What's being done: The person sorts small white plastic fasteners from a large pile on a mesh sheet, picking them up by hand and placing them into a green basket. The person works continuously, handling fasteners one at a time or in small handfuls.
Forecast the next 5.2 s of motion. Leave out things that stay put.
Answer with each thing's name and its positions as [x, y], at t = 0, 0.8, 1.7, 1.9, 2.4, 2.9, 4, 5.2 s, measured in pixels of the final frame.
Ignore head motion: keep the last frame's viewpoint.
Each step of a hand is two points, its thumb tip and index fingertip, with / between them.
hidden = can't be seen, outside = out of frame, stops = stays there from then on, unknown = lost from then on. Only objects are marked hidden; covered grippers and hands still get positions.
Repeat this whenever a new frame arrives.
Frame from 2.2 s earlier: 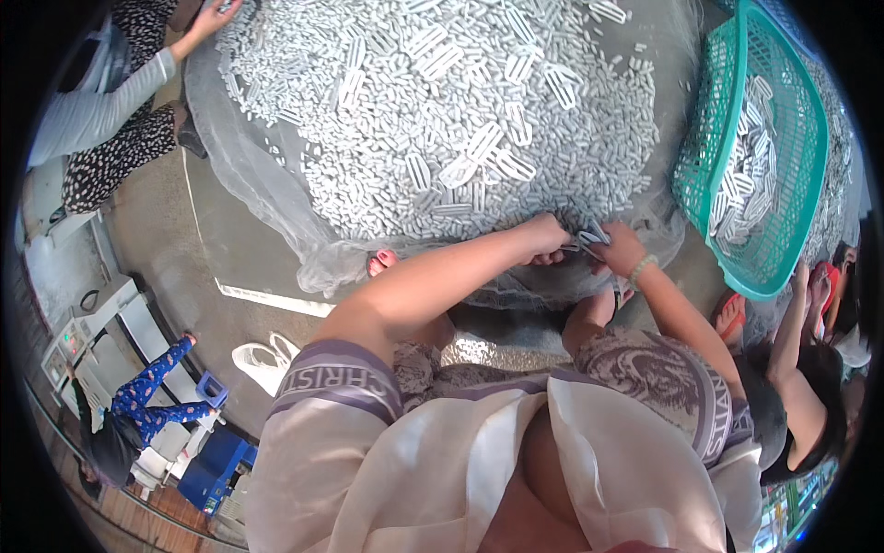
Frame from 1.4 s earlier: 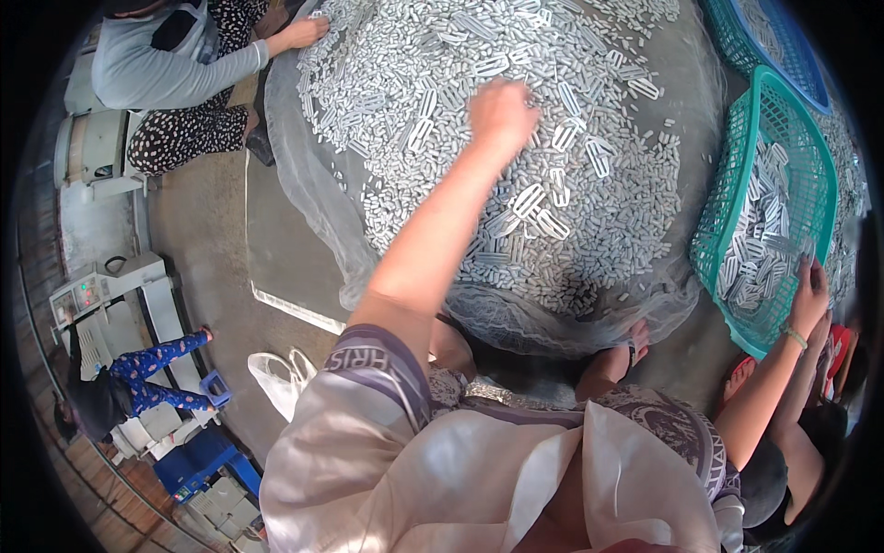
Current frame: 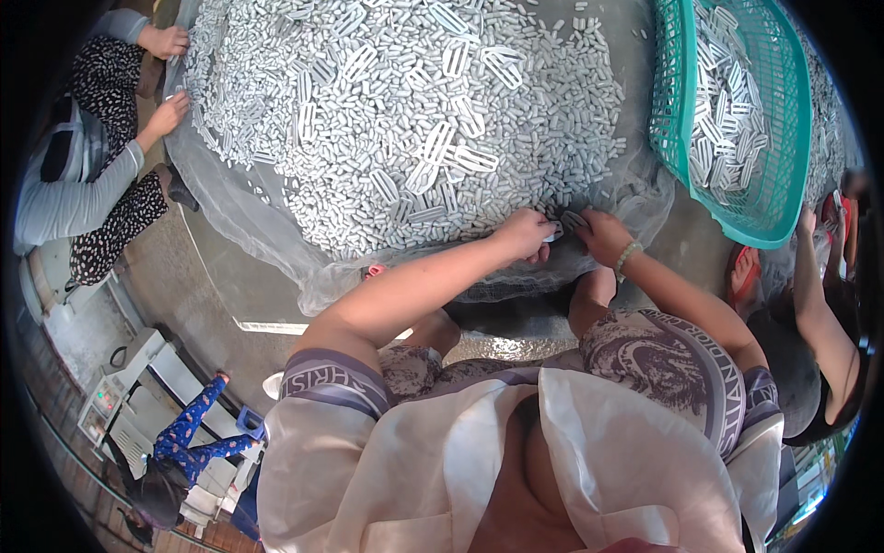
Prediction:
handful of white slotted plastic fasteners: [575, 221] [566, 223] [580, 213] [587, 210] hidden hidden hidden [527, 81]
handful of white slotted plastic fasteners: [551, 232] hidden [547, 229] [489, 223] [431, 145] [314, 118] [346, 59] hidden
left hand: [555, 226]/[551, 239] [552, 228]/[554, 236] [550, 235]/[546, 236] [496, 237]/[489, 217] [438, 150]/[424, 132] [334, 118]/[310, 119] [376, 55]/[364, 52] [485, 102]/[477, 89]
right hand: [577, 229]/[580, 225] [575, 232]/[575, 224] [582, 225]/[578, 217] [579, 222]/[577, 209] [486, 181]/[465, 144] [523, 112]/[520, 98] [511, 75]/[505, 95] [525, 97]/[529, 69]

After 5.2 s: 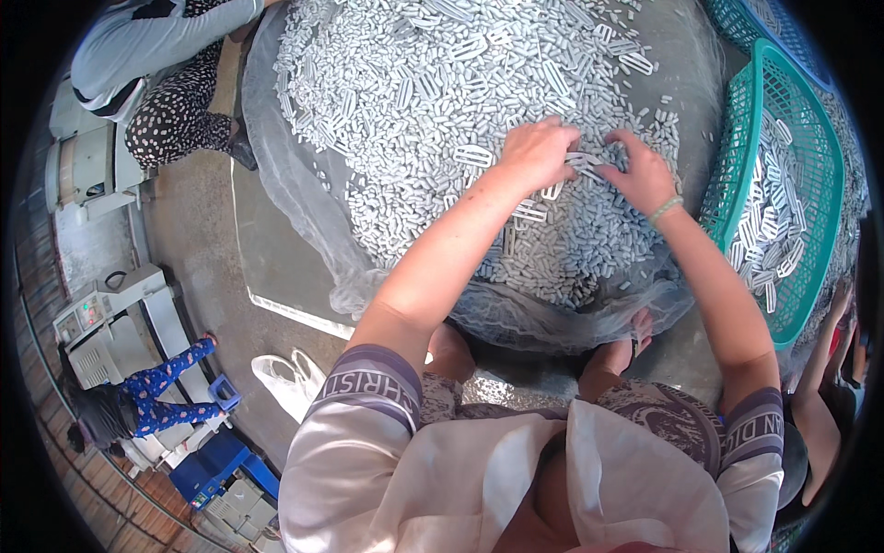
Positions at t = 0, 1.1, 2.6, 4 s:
handful of white slotted plastic fasteners: [608, 156] [598, 183] [578, 155] [810, 252]
handful of white slotted plastic fasteners: hidden [477, 158] [482, 129] [792, 266]
left hand: [569, 164]/[565, 150] [480, 174]/[472, 152] [505, 126]/[506, 127] [781, 293]/[779, 220]
right hand: [603, 170]/[612, 145] [599, 174]/[578, 162] [553, 159]/[554, 152] [813, 266]/[815, 261]

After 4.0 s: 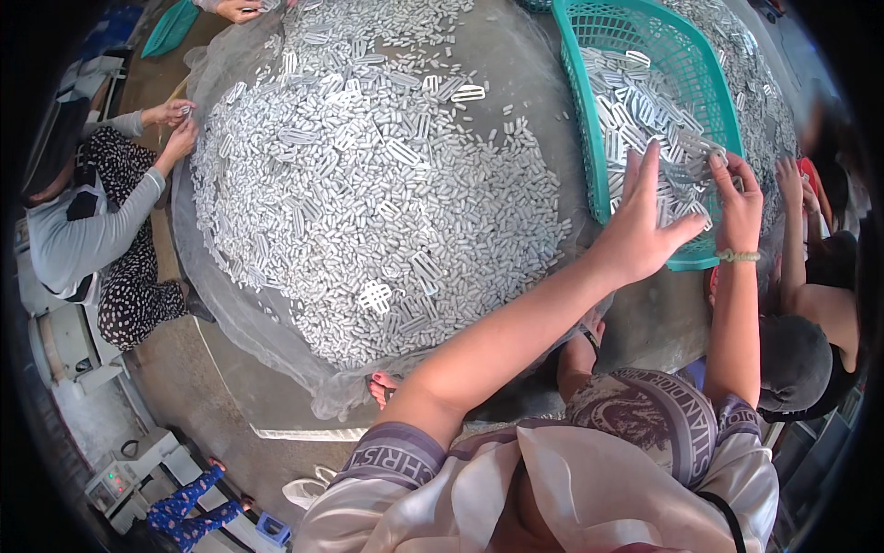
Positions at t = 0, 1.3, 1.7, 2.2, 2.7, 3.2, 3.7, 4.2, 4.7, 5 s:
stack of white slotted plastic fasteners: hidden [582, 283] [571, 292] [566, 291] [547, 303] stops
small bunch of white slotted fasteners: hidden [556, 270] [551, 289] [542, 281] [528, 310] hidden hidden hidden hidden hidden
left hand: [682, 212]/[643, 149] [558, 286]/[557, 279] [547, 291]/[551, 281] [543, 288]/[534, 286] [534, 314]/[531, 320] [524, 315]/[515, 308] [518, 320]/[518, 313] [517, 305]/[512, 296] [521, 307]/[515, 299] [515, 309]/[520, 302]
right hand: [712, 159]/[713, 153] [579, 302]/[581, 291] [572, 302]/[581, 297] [566, 300]/[567, 291] [554, 311]/[556, 297] [544, 305]/[545, 299] [542, 304]/[547, 301] [546, 294]/[550, 296] stops

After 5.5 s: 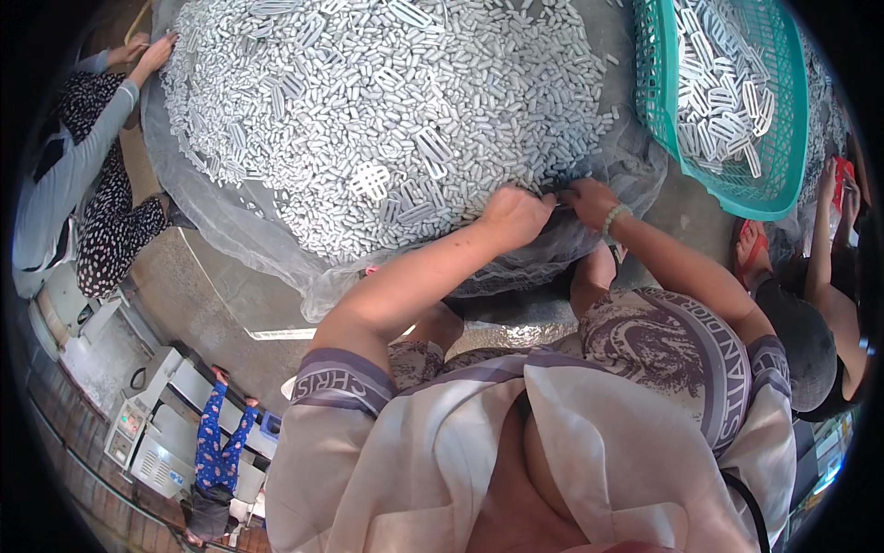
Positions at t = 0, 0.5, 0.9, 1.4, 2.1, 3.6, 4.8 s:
stack of white slotted plastic fasteners: [564, 195] [567, 186] [568, 173] [593, 170] [578, 188] [573, 153] [570, 155]
small bunch of white slotted fasteners: hidden [527, 157] [539, 168] [521, 154] [472, 45] [551, 150] hidden
left hand: [536, 211]/[541, 202] [532, 174]/[529, 174] [557, 189]/[561, 181] [545, 180]/[539, 172] [474, 73]/[478, 55] [543, 155]/[538, 144] [531, 171]/[539, 155]
right hand: [562, 195]/[568, 194] [573, 182]/[570, 194] [580, 165]/[577, 181] [602, 164]/[596, 180] [583, 192]/[585, 198] [577, 155]/[579, 156] [565, 156]/[570, 156]

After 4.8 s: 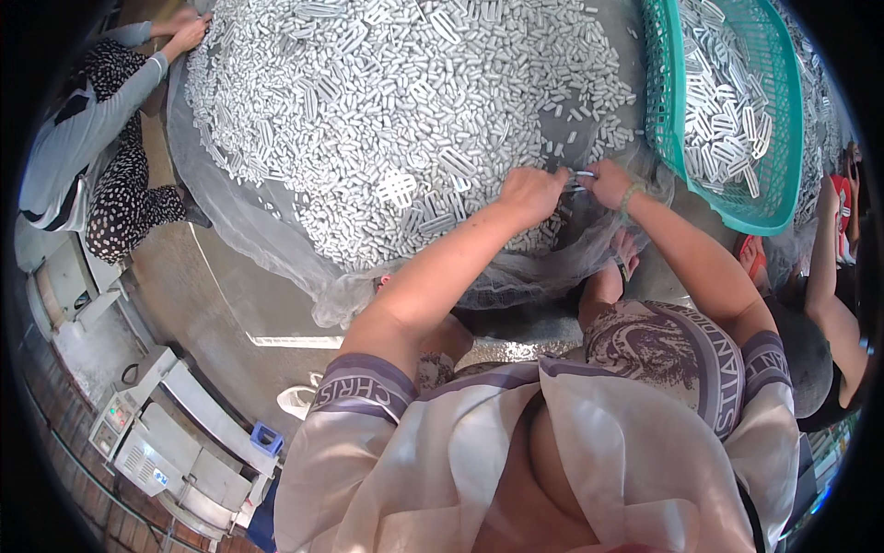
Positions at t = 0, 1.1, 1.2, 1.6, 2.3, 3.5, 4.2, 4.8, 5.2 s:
stack of white slotted plastic fasteners: [581, 180] [576, 177] [577, 177] [572, 178] [586, 198] [587, 199] [594, 185] [579, 178] [556, 181]
small bunch of white slotted fasteners: hidden hidden hidden hidden [559, 188] [563, 175] [566, 161] [568, 147] [528, 148]
left hand: [546, 194]/[554, 179] [556, 193]/[549, 184] [555, 194]/[550, 184] [555, 206]/[552, 193] [558, 194]/[547, 189] [565, 187]/[553, 188] [556, 182]/[549, 184] [576, 174]/[556, 155] [534, 178]/[519, 165]
right hand: [578, 181]/[582, 181] [573, 179]/[581, 181] [573, 179]/[581, 181] [569, 180]/[578, 175] [591, 202]/[591, 195] [589, 207]/[589, 210] [597, 194]/[598, 200] [581, 188]/[579, 194] [572, 193]/[565, 194]

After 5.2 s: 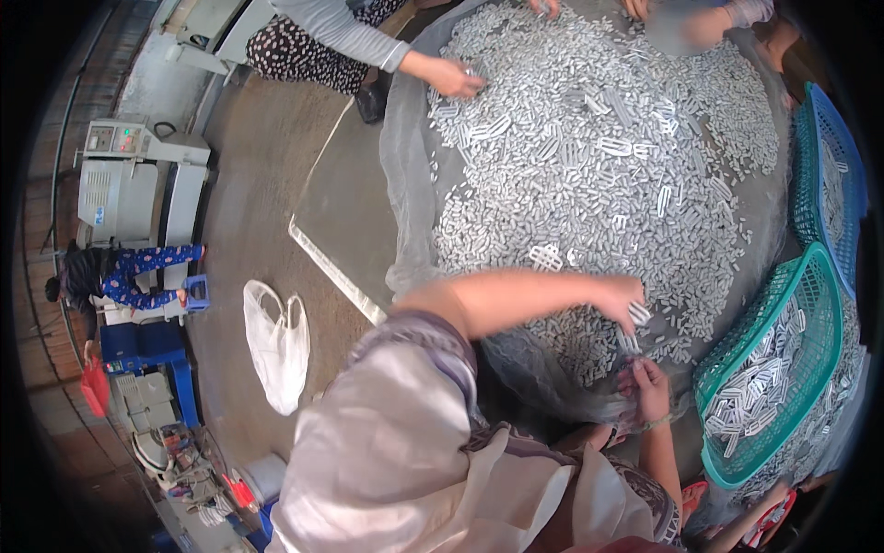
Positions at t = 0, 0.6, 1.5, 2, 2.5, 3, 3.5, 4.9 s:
stack of white slotted plastic fasteners: [631, 348] [633, 318] [632, 266] [612, 282] [599, 306] [759, 300] hidden hidden
small bunch of white slotted fasteners: [638, 314] [359, 176] [391, 177] stops
crossed white slotted fasteners: [546, 257] [546, 257] hidden hidden hidden [579, 278] [516, 227] [608, 263]
left hand: [627, 335]/[624, 319] [374, 171]/[363, 177] [540, 290]/[542, 274] [541, 320]/[553, 302] [553, 296]/[555, 276] [551, 299]/[568, 297] [510, 210]/[508, 196] [607, 257]/[618, 235]
right hand: [635, 364]/[628, 361] [607, 321]/[609, 292] [629, 276]/[630, 259] [603, 291]/[615, 266] [612, 272]/[587, 279] [780, 298]/[766, 268] [822, 328]/[835, 335] [637, 240]/[607, 234]

